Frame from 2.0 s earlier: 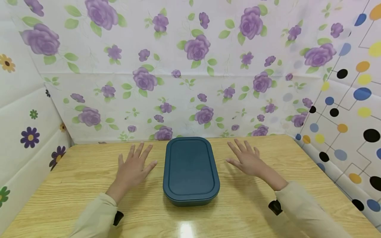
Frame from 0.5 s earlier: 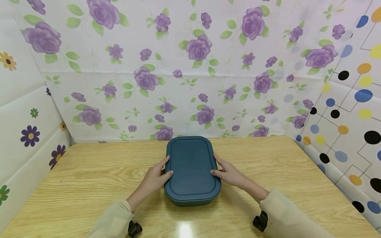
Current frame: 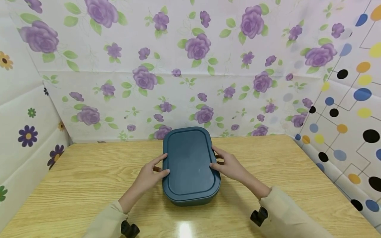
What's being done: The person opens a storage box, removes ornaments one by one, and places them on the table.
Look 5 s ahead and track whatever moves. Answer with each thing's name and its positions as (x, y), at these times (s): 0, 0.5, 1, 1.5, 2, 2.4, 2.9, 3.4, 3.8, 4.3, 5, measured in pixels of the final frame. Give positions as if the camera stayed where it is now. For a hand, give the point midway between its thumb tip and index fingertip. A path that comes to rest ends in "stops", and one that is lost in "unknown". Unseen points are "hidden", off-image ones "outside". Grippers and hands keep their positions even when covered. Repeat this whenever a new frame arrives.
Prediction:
dark teal box lid: (189, 162) (173, 160) (140, 167) (118, 177) (119, 179) (118, 182) stops
left hand: (167, 161) (149, 159) (116, 162) (98, 172) (100, 174) (100, 175) (101, 177) (115, 170) (138, 165) (160, 164) (169, 170)
right hand: (208, 153) (192, 149) (160, 156) (140, 167) (140, 171) (139, 176) (139, 184) (139, 173) (165, 165) (188, 175) (194, 189)

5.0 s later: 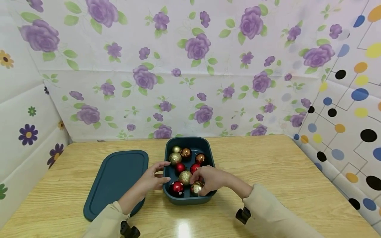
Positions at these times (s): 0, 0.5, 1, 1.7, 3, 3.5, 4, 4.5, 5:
large shiny gold ornament: (198, 188) (197, 188) (206, 165) (223, 149) (224, 152) (229, 160) stops
right hand: (193, 188) (192, 187) (202, 162) (221, 142) (220, 144) (220, 141) (201, 157) (183, 175) (173, 186)

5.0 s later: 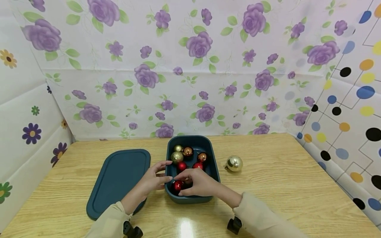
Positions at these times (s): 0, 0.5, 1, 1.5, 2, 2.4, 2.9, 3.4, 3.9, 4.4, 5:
red ornament with white dots: (179, 186) (179, 186) (179, 182) (197, 166) (227, 151) (243, 149) (245, 151) (245, 153) (245, 153) (253, 155) (253, 155)
right hand: (174, 185) (173, 184) (177, 180) (196, 163) (226, 148) (241, 144) (243, 146) (243, 148) (243, 147) (244, 141) (219, 150)

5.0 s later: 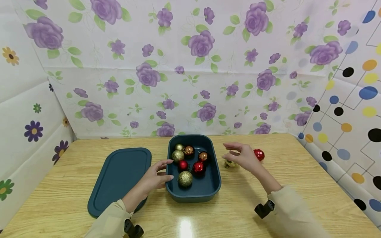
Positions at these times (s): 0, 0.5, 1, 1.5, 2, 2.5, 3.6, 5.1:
gold glitter ornament: (185, 179) (185, 179) (185, 179) (184, 179) (185, 174) (198, 168) (246, 165) (249, 166)
right hand: (220, 149) (192, 165) (181, 175) (180, 176) (182, 172) (195, 165) (241, 161) (246, 161)

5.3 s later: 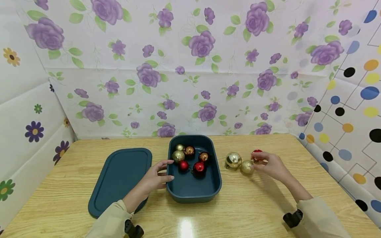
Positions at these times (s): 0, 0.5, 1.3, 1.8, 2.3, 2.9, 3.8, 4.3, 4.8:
shiny red ornament: (199, 168) (199, 168) (199, 168) (199, 168) (199, 168) (199, 167) (238, 151) (251, 148) (241, 148)
right hand: (247, 159) (229, 157) (197, 163) (193, 166) (194, 166) (195, 165) (235, 148) (248, 145) (238, 145)

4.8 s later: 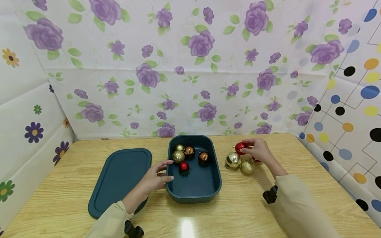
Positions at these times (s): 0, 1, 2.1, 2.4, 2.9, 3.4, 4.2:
shiny red ornament: (241, 148) (235, 149) (231, 147) stops
right hand: (238, 144) (232, 144) (219, 147) (208, 150) (200, 153) (199, 157) (198, 157)

